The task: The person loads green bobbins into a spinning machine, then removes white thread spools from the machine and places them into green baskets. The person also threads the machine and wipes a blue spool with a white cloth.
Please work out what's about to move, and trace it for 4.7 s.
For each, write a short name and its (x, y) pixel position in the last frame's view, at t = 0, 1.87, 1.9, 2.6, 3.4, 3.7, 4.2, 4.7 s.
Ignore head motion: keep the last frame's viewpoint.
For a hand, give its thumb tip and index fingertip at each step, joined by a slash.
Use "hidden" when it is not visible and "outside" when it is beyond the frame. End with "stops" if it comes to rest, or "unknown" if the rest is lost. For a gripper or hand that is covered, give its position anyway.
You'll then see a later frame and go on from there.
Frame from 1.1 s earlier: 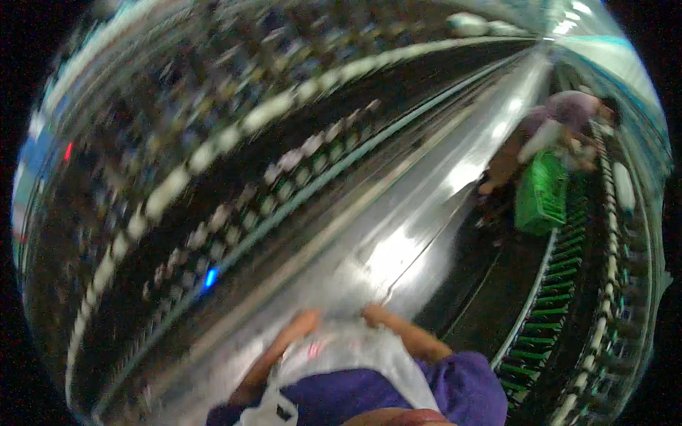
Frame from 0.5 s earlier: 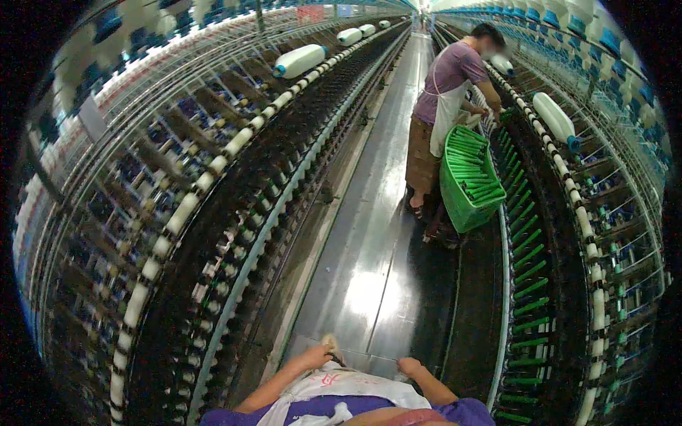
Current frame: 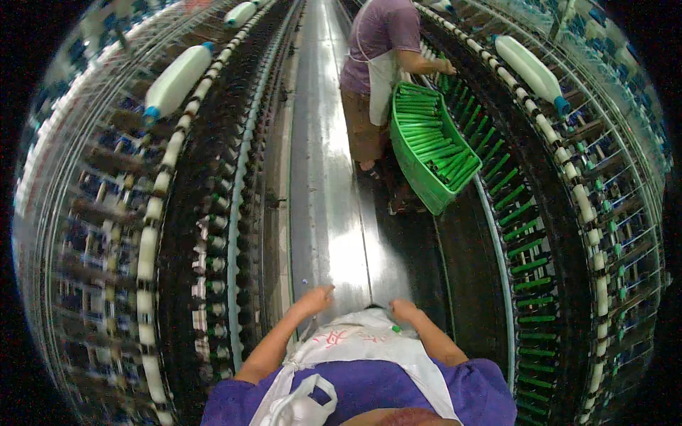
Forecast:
left hand: (333, 301)/(332, 288) (409, 56)/(416, 49) (408, 54)/(414, 47) (409, 53)/(413, 45) (407, 73)/(412, 68) (402, 71)/(407, 67) (378, 62)/(383, 57) (367, 61)/(374, 56)
right hand: (392, 312)/(391, 308) (446, 107)/(448, 109) (446, 105)/(448, 107) (460, 94)/(463, 97) (385, 100)/(381, 99) (391, 99)/(386, 97) (375, 87)/(371, 86) (354, 78)/(351, 78)

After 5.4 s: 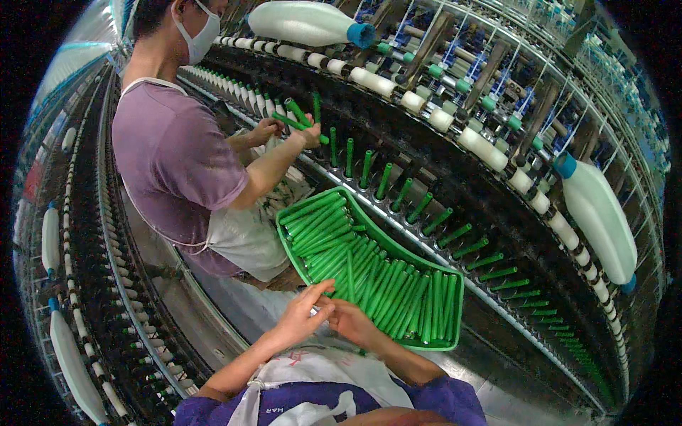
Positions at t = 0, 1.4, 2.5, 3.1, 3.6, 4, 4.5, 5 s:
left hand: (329, 308)/(330, 281) (217, 210)/(208, 187) (213, 259)/(226, 237) (294, 279)/(306, 265) (293, 281)/(303, 268) (291, 283)/(303, 265) (284, 279)/(296, 264) (273, 276)/(283, 264)
right hand: (335, 304)/(328, 302) (330, 279)/(320, 275) (241, 228)/(236, 204) (299, 277)/(289, 267) (308, 267)/(293, 263) (300, 268)/(290, 261) (294, 269)/(286, 262) (278, 258)/(273, 254)

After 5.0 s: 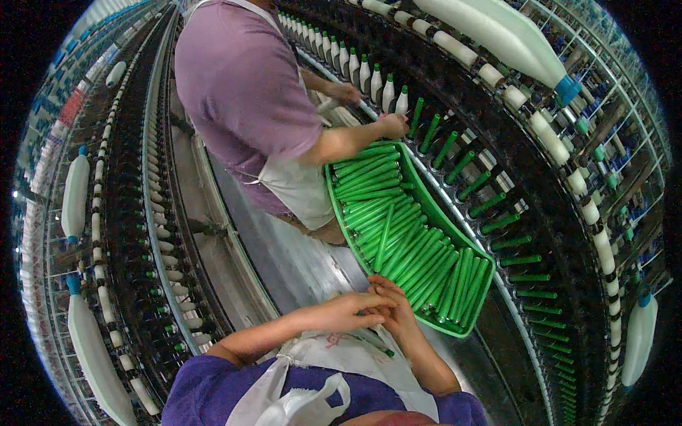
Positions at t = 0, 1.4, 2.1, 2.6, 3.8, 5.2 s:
left hand: (383, 323)/(393, 306) (357, 316)/(370, 302) (357, 306)/(367, 295) (394, 302)/(400, 286) (320, 267)/(334, 254) (318, 221)/(329, 213)
right hand: (380, 289)/(371, 279) (359, 311)/(355, 304) (349, 281)/(341, 272) (372, 265)/(360, 261) (322, 234)/(317, 229) (317, 196)/(310, 196)

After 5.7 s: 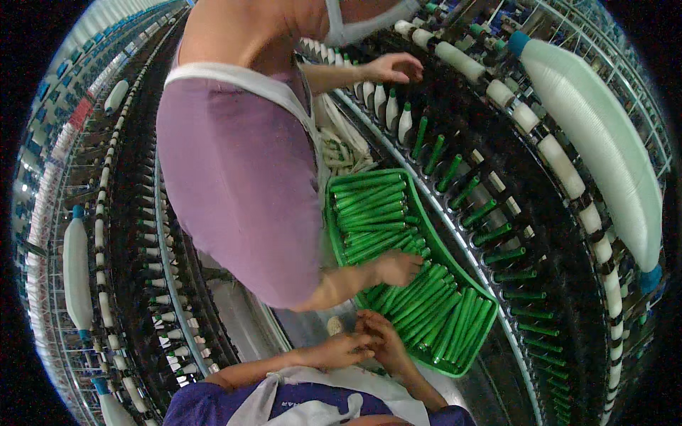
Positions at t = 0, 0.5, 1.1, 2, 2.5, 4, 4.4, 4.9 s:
left hand: (371, 356)/(380, 343) (371, 357)/(381, 344) (345, 300)/(344, 284) (136, 270)/(120, 253) (76, 301)/(57, 307) (123, 111)/(123, 105) (81, 147)/(77, 143) unknown
right hand: (369, 322)/(360, 315) (369, 320)/(358, 314) (373, 314)/(363, 306) (244, 282)/(240, 279) (249, 264)/(246, 263) (134, 142)/(131, 143) (85, 167)/(84, 170) (42, 196)/(38, 184)

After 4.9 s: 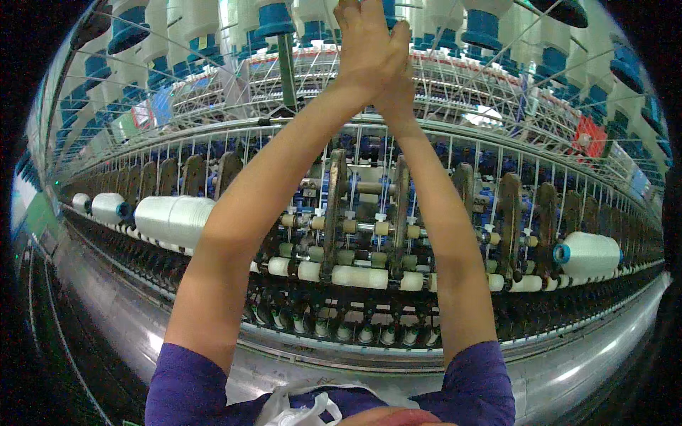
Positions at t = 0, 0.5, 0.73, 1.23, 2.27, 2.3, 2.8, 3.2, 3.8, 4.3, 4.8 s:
thinly wound blue spool: (386, 9) outside (400, 130) (270, 236) (245, 229) (255, 224) (383, 220) (412, 254) stops
full white thread spool with blue core: (179, 222) (179, 222) (179, 222) (179, 222) (179, 222) (179, 222) (179, 222) (186, 216) (196, 255) (361, 215) (357, 88)
left hand: (407, 30)/outside (411, 8)/outside (424, 149)/(379, 97) (291, 335)/(265, 305) outside outside (193, 287)/(192, 275) (155, 219)/(169, 211) (200, 305)/(217, 271) (358, 299)/(307, 193) (295, 121)/(277, 78)
right hand: (370, 71)/(395, 50) (406, 83)/(396, 80) (389, 221)/(380, 201) (305, 360)/(296, 329) (334, 287)/(334, 241) (344, 282)/(347, 232) (463, 260)/(454, 231) (485, 272)/(476, 243) (297, 362)/(310, 300) (334, 349)/(347, 316) (341, 216)/(356, 188)

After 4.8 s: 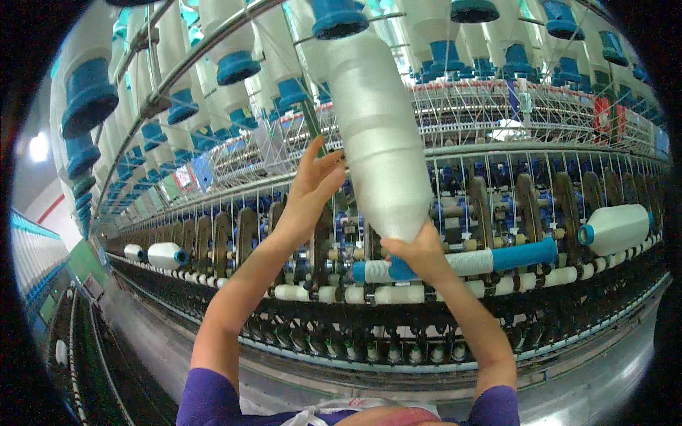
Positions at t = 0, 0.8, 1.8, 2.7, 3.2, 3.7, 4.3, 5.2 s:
full white thread spool with blue core: (378, 138) (322, 46) (363, 65) hidden hidden hidden hidden hidden
white thread strand: hidden hidden hidden hidden hidden (402, 179) (388, 193) (384, 195)
left hand: (340, 171)/(318, 141) (283, 169)/(274, 142) (304, 22)/(315, 17) (378, 54)/(375, 52) (401, 149)/(398, 146) (404, 187)/(403, 178) (389, 210)/(390, 223) (383, 195)/(384, 217)
right hand: (385, 238)/(393, 216) (315, 50)/(350, 34) (352, 67)/(367, 56) (357, 66)/(343, 69) unknown

